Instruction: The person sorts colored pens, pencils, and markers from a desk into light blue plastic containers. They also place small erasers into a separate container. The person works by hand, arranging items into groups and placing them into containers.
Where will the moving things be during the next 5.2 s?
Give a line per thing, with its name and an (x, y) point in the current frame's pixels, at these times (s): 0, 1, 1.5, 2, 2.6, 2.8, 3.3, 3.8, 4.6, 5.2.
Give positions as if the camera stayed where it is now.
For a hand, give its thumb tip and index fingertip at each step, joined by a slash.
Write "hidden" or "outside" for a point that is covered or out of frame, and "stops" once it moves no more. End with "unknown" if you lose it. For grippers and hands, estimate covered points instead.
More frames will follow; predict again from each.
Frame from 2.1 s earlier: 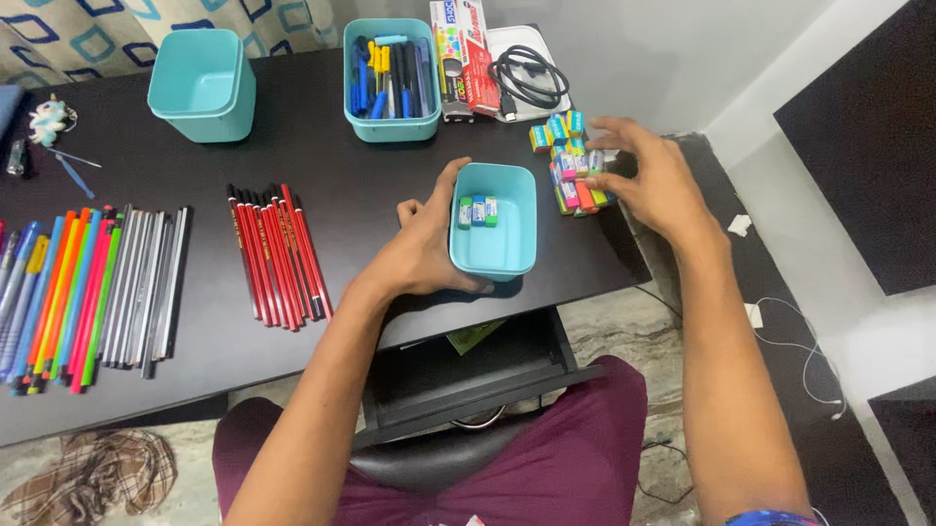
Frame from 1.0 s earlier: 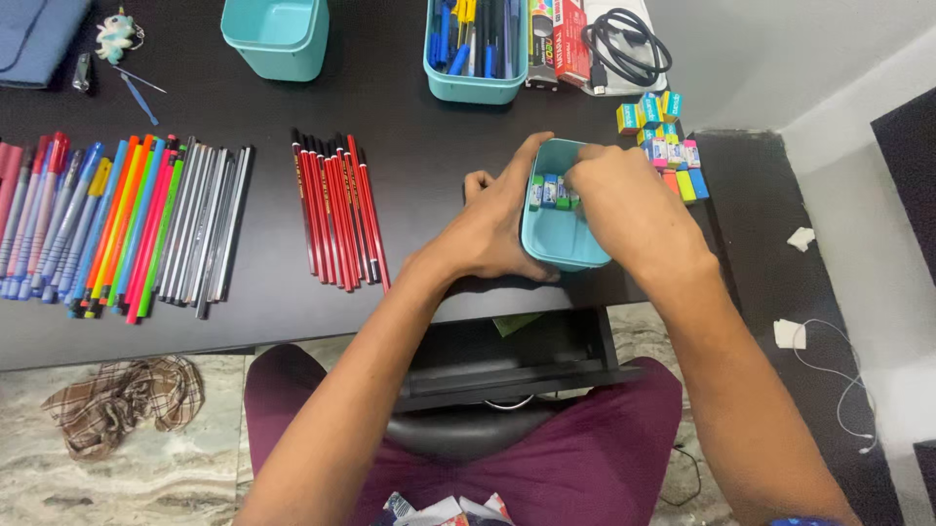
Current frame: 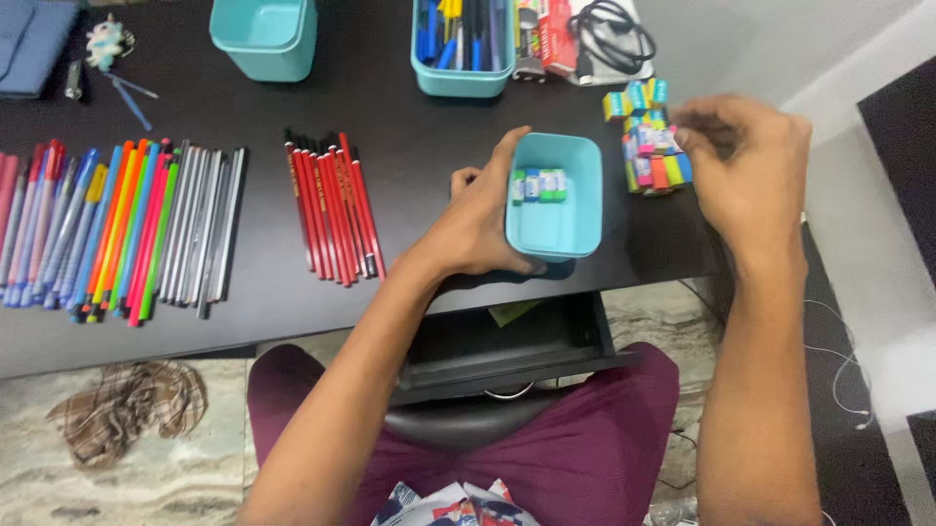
pink eraser in white sleeve: (646, 139) (624, 128) hidden hidden (564, 192) stops
lime eraser in blue-white sleeve: (663, 139) (663, 139) (663, 139) (663, 139) (663, 139) (663, 139) (657, 138) (660, 141) (518, 218) (516, 209)
right hand: (681, 135)/(676, 112) (619, 159)/(630, 98) (580, 190)/(588, 185) (580, 195)/(577, 187) (662, 154)/(664, 130) (659, 165)/(649, 132) (655, 153)/(644, 105) (650, 148)/(661, 90) (538, 216)/(497, 163) (540, 210)/(525, 203)

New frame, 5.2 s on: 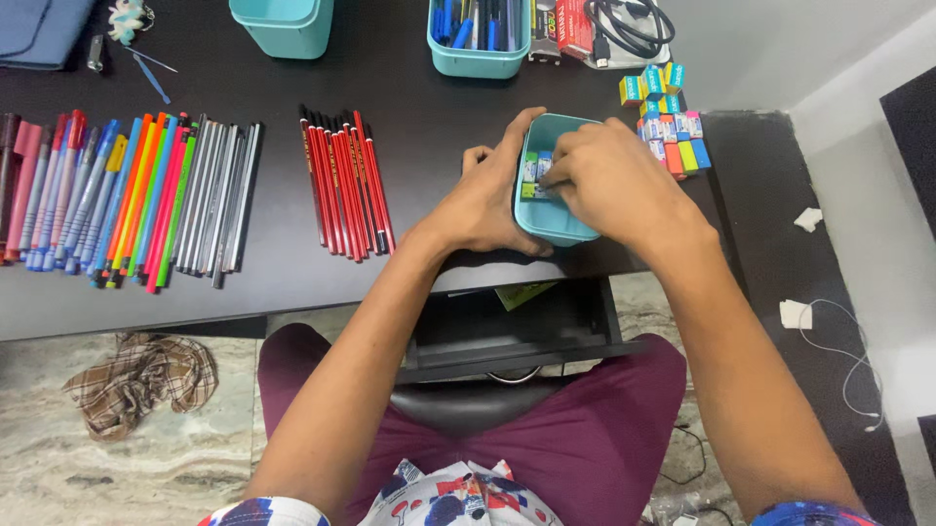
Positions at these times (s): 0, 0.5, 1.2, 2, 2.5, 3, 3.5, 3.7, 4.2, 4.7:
blue eraser: (701, 153) (701, 153) (701, 153) (701, 153) (701, 153) (701, 153) (701, 153) (696, 158) (729, 145) (576, 189)
left hand: (543, 259)/(539, 110) (543, 257)/(539, 111) (544, 258)/(536, 109) (544, 257)/(535, 111) (540, 258)/(533, 111) (537, 258)/(533, 109) (535, 262)/(532, 113) (536, 260)/(532, 114) (544, 277)/(523, 97) (549, 273)/(529, 102)
right hand: (559, 191)/(544, 185) (551, 199)/(565, 190) (598, 135)/(609, 139) (712, 160)/(724, 144) (706, 156)/(718, 148) (702, 156)/(719, 152) (701, 162)/(711, 151) (694, 171)/(710, 153) (730, 156)/(742, 141) (590, 201)/(595, 184)

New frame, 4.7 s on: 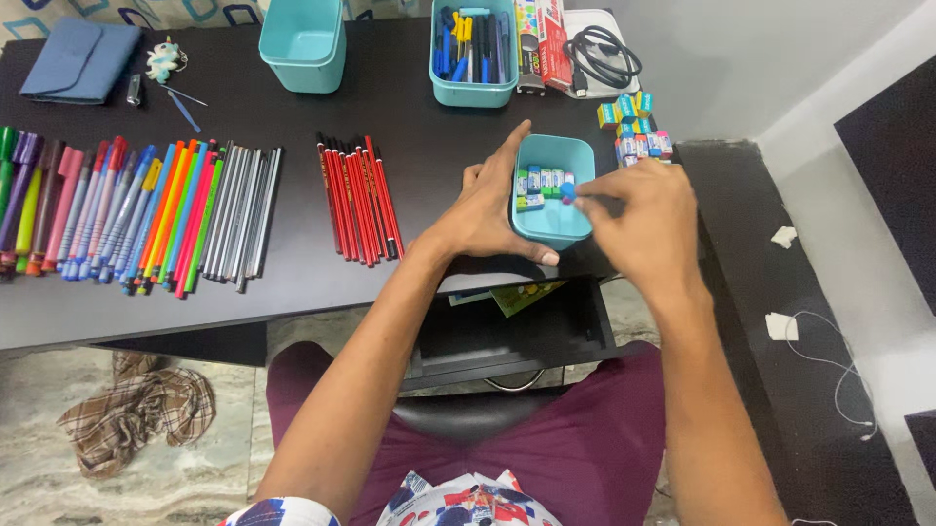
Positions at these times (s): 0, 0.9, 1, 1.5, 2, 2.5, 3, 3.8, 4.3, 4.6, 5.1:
blue eraser: (567, 191) (530, 211) (530, 212) stops
pink eraser in white sleeve: (664, 143) (664, 143) (664, 143) (664, 143) (664, 143) (664, 143) (664, 143) (675, 134) (608, 142) (561, 199) (555, 214)
left hand: (548, 269)/(524, 126) (552, 269)/(528, 127) (553, 269)/(528, 127) (553, 268)/(528, 131) (554, 239)/(518, 118) (520, 129)/(507, 91) (625, 139)/(633, 113) (599, 120)/(602, 109) (563, 119)/(554, 94) (535, 152)/(525, 120) (521, 144)/(531, 136)
right hand: (580, 202)/(583, 188) (549, 213)/(542, 202) (548, 213)/(542, 200) (549, 210)/(533, 192) (554, 184)/(558, 163) (667, 171)/(676, 159) (688, 164)/(685, 132) (673, 147)/(683, 101) (605, 150)/(601, 129) (562, 221)/(555, 183) (554, 233)/(551, 196)

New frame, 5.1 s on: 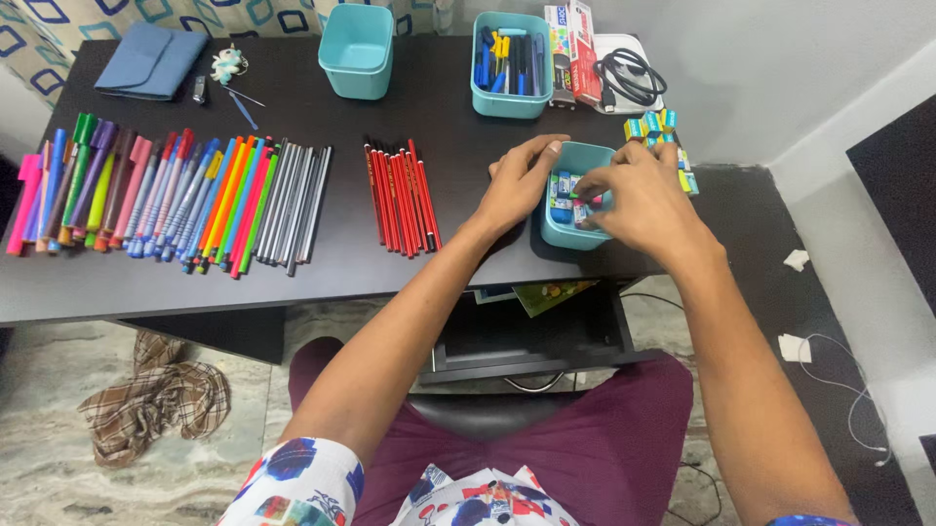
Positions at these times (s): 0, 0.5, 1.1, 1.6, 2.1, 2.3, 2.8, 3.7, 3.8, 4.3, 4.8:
yellow eraser: (684, 181) (684, 181) (684, 181) (701, 185) (707, 163) (660, 164) (592, 206) (587, 210) stops
left hand: (556, 146)/(564, 140) (558, 145)/(565, 140) (632, 143)/(629, 135) (665, 177)/(670, 163) (631, 140)/(629, 126) (581, 135)/(577, 119) (572, 142)/(571, 124) (568, 141)/(571, 129) (567, 143)/(571, 130) (567, 143)/(567, 131) (625, 125)/(625, 115)
right hand: (583, 229)/(581, 195) (580, 223)/(578, 212) (700, 185)/(703, 166) (690, 205)/(692, 167) (700, 186)/(714, 131) (662, 190)/(662, 148) (606, 196)/(583, 182) (599, 209)/(570, 169) (604, 206)/(576, 173) (597, 204)/(575, 181) (651, 171)/(649, 133)

